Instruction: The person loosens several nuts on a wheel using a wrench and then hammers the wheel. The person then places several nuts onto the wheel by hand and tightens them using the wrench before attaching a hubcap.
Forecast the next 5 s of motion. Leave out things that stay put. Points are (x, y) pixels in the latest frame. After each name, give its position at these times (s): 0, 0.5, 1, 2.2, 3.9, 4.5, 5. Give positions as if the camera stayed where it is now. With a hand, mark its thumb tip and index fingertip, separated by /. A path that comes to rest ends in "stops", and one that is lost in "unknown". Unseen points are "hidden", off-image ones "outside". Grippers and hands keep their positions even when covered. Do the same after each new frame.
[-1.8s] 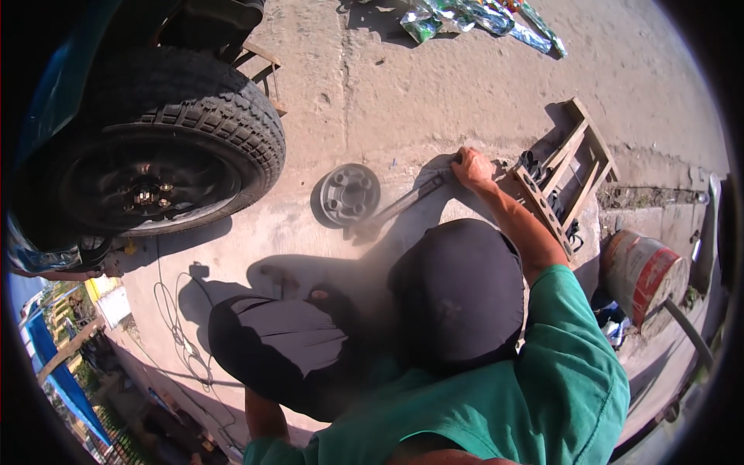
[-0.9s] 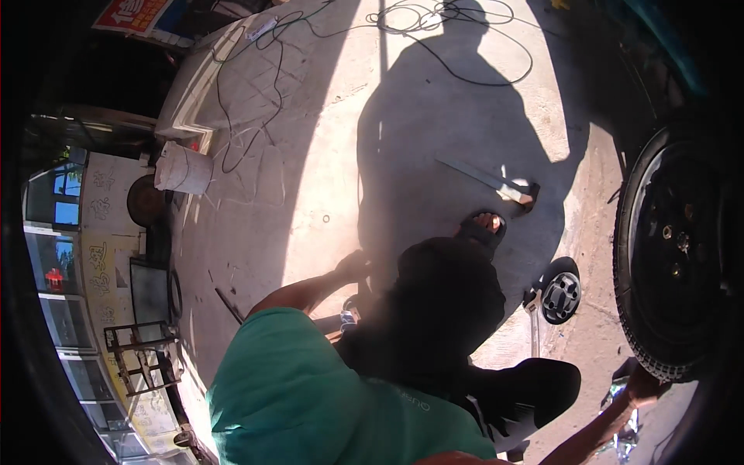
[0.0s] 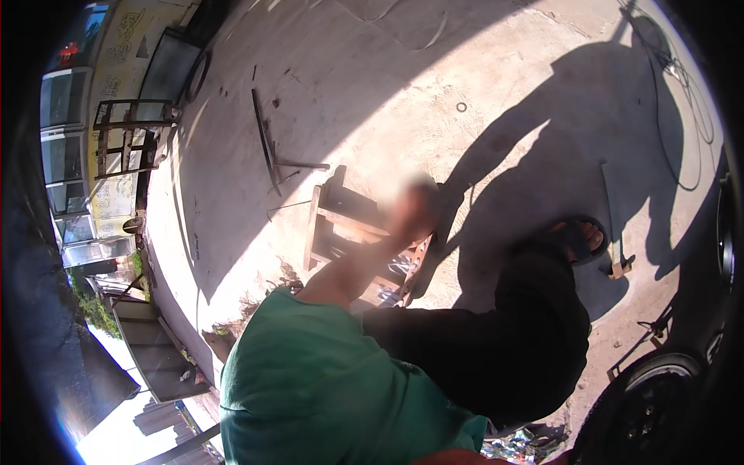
T-handle metal wrench: (299, 165) (299, 165) (299, 165) (299, 165) (574, 403) (578, 448) (595, 439)
left hand: (431, 214)/(434, 186) (438, 221)/(431, 191) (435, 218)/(432, 190) (311, 168)/(302, 164) (649, 402)/(644, 408) (624, 443)/(614, 435) (631, 441)/(618, 436)
right hand: (648, 348)/(642, 327) (646, 336)/(640, 319) (644, 341)/(638, 324) outside/(584, 462) outside/(558, 435) outside/(564, 456) (567, 458)/(577, 450)

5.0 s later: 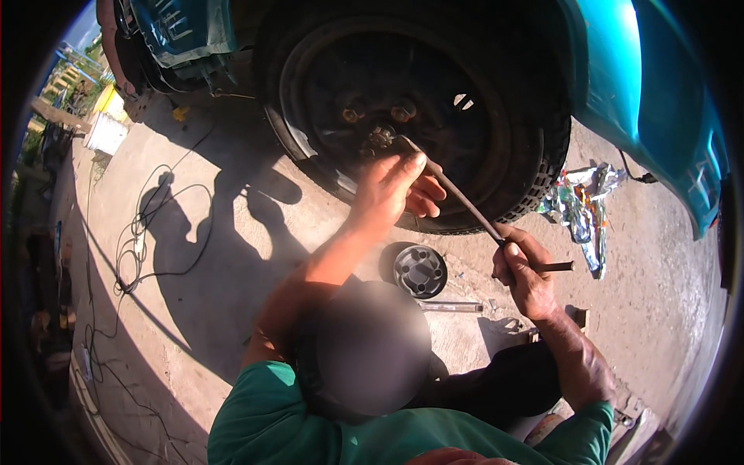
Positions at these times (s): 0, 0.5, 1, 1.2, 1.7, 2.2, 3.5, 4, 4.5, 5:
T-handle metal wrench: (467, 203) (462, 201) (447, 194) (467, 188) (482, 188) (478, 185) (475, 181) (479, 179) (481, 182) (497, 154)
left hand: (419, 152)/(436, 174) (418, 149)/(432, 176) (402, 147)/(413, 159) (372, 146)/(369, 141) (372, 152)/(366, 143) (372, 146)/(369, 141) stops
right hand: (511, 249)/(496, 229) (504, 247)/(494, 229) (492, 243)/(487, 221) (509, 226)/(497, 212) (526, 225)/(513, 212) (528, 227)/(514, 211) (533, 217)/(519, 208) (537, 215)/(525, 207) (532, 222)/(521, 212) (550, 167)/(538, 152)

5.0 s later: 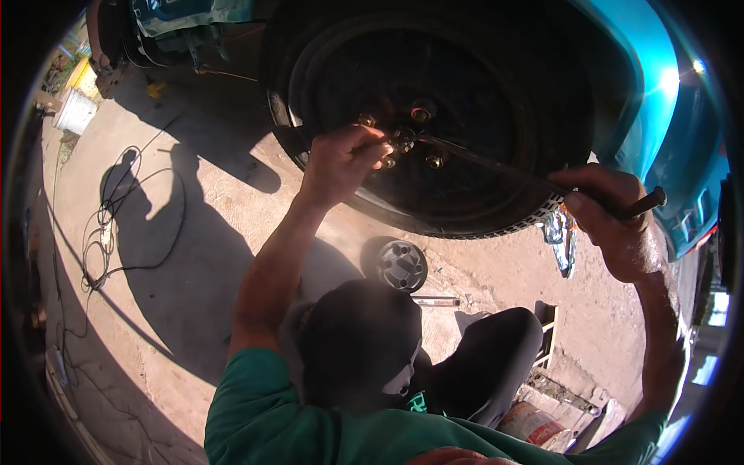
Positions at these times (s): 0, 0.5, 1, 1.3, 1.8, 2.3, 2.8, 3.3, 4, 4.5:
T-handle metal wrench: (511, 172) (498, 151) (516, 195) (524, 212) (453, 259) (455, 254) (427, 249) (415, 262) (409, 320) (427, 330)
left hand: (382, 147)/(383, 142) (392, 149)/(393, 139) (400, 149)/(398, 131) (527, 210)/(526, 180) (451, 257)/(443, 244) (452, 231)/(458, 234) (429, 237)/(425, 239) (367, 261)/(375, 249) (285, 293)/(270, 275) (281, 292)/(275, 280)
right hand: (571, 201)/(559, 182) (588, 170)/(573, 154) (563, 220)/(549, 191) (560, 239)/(544, 211) (507, 287)/(491, 253) (461, 283)/(459, 247) (416, 292)/(433, 247) (424, 274)/(410, 235) (420, 309)/(426, 321) (437, 327)/(450, 329)

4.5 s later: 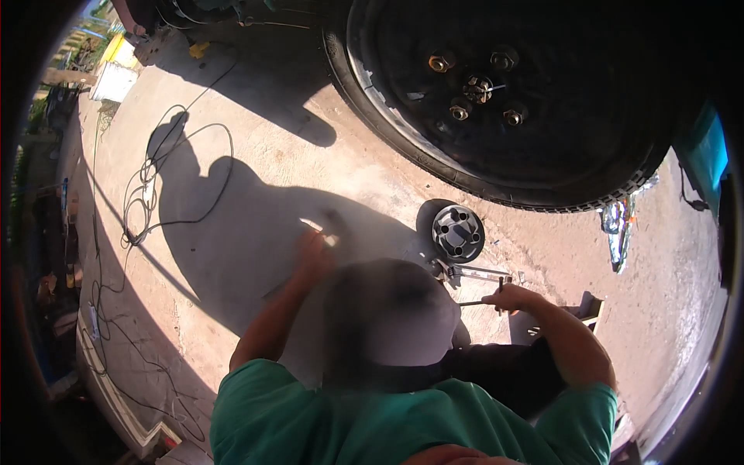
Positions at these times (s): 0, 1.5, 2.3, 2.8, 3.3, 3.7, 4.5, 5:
T-handle metal wrench: (474, 303) (488, 263) stops
claw hammer: (322, 242) (488, 176) (536, 187) (592, 187) (562, 154) (343, 194) (309, 272) (309, 272)
left hand: (328, 249)/(323, 236) (452, 174)/(460, 140) (474, 170)/(488, 132) (502, 139)/(493, 115) (482, 120)/(464, 111) (333, 201)/(326, 190) (310, 117)/(319, 115) (306, 55)/(337, 47)
right hand: (485, 302)/(497, 307) (549, 209)/(545, 191) (546, 206)/(543, 191) (554, 207)/(550, 182) (561, 209)/(559, 173) (561, 203)/(561, 173) (617, 178)/(618, 162) (620, 175)/(612, 178)

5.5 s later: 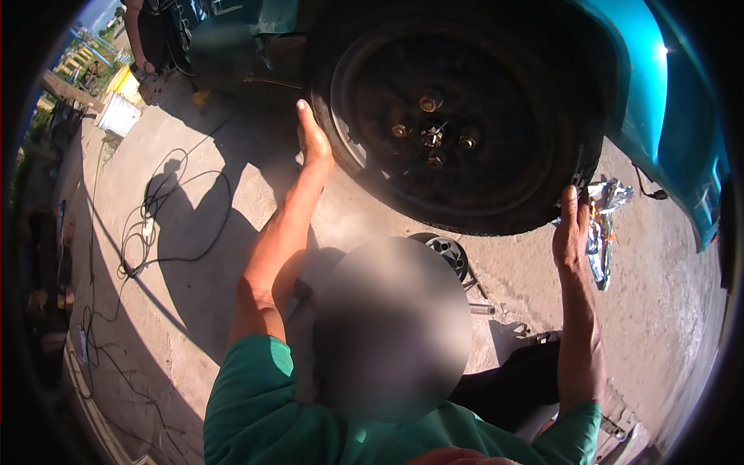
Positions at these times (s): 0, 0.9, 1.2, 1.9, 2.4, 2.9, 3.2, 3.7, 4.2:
left hand: (295, 105)/(315, 103) (294, 108)/(313, 104) (292, 106)/(310, 103) (291, 105)/(307, 100) (292, 106)/(311, 100) (292, 110)/(313, 102) (292, 113)/(314, 106) (287, 111)/(308, 104) (292, 81)/(293, 79)
right hand: (568, 188)/(569, 186) (567, 185)/(562, 185) (564, 188)/(565, 186) (567, 191)/(570, 182) (570, 190)/(569, 179) (572, 185)/(574, 165) (568, 182)/(572, 165) (570, 188)/(571, 175) (567, 201)/(567, 187)

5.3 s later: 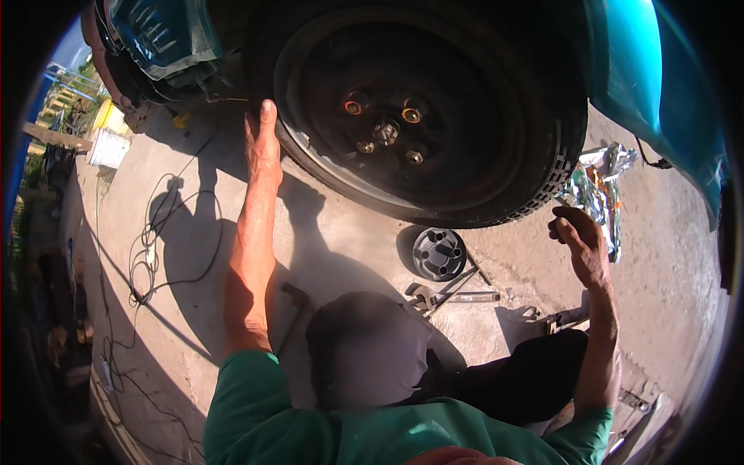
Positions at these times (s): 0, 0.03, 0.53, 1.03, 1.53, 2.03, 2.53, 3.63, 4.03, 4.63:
round gray hubcap: (438, 253) (438, 253) (438, 253) (438, 253) (438, 253) (438, 253) (438, 253) (374, 231) (420, 220) hidden
left hand: (265, 120)/(265, 115) (269, 123)/(267, 118) (457, 279)/(461, 277) (373, 226)/(372, 222) (284, 156)/(291, 147) (418, 258)/(415, 242) (409, 271)/(427, 250) (313, 209)/(353, 200) (381, 235)/(381, 179) (405, 309)/(407, 268)
right hand: (563, 219)/(557, 213) (558, 220)/(554, 214) (553, 232)/(550, 229) (549, 240)/(544, 234) (539, 244)/(535, 235) (547, 258)/(544, 244) (561, 277)/(561, 263) (487, 274)/(487, 250) (455, 267)/(463, 257) (447, 358)/(449, 354)

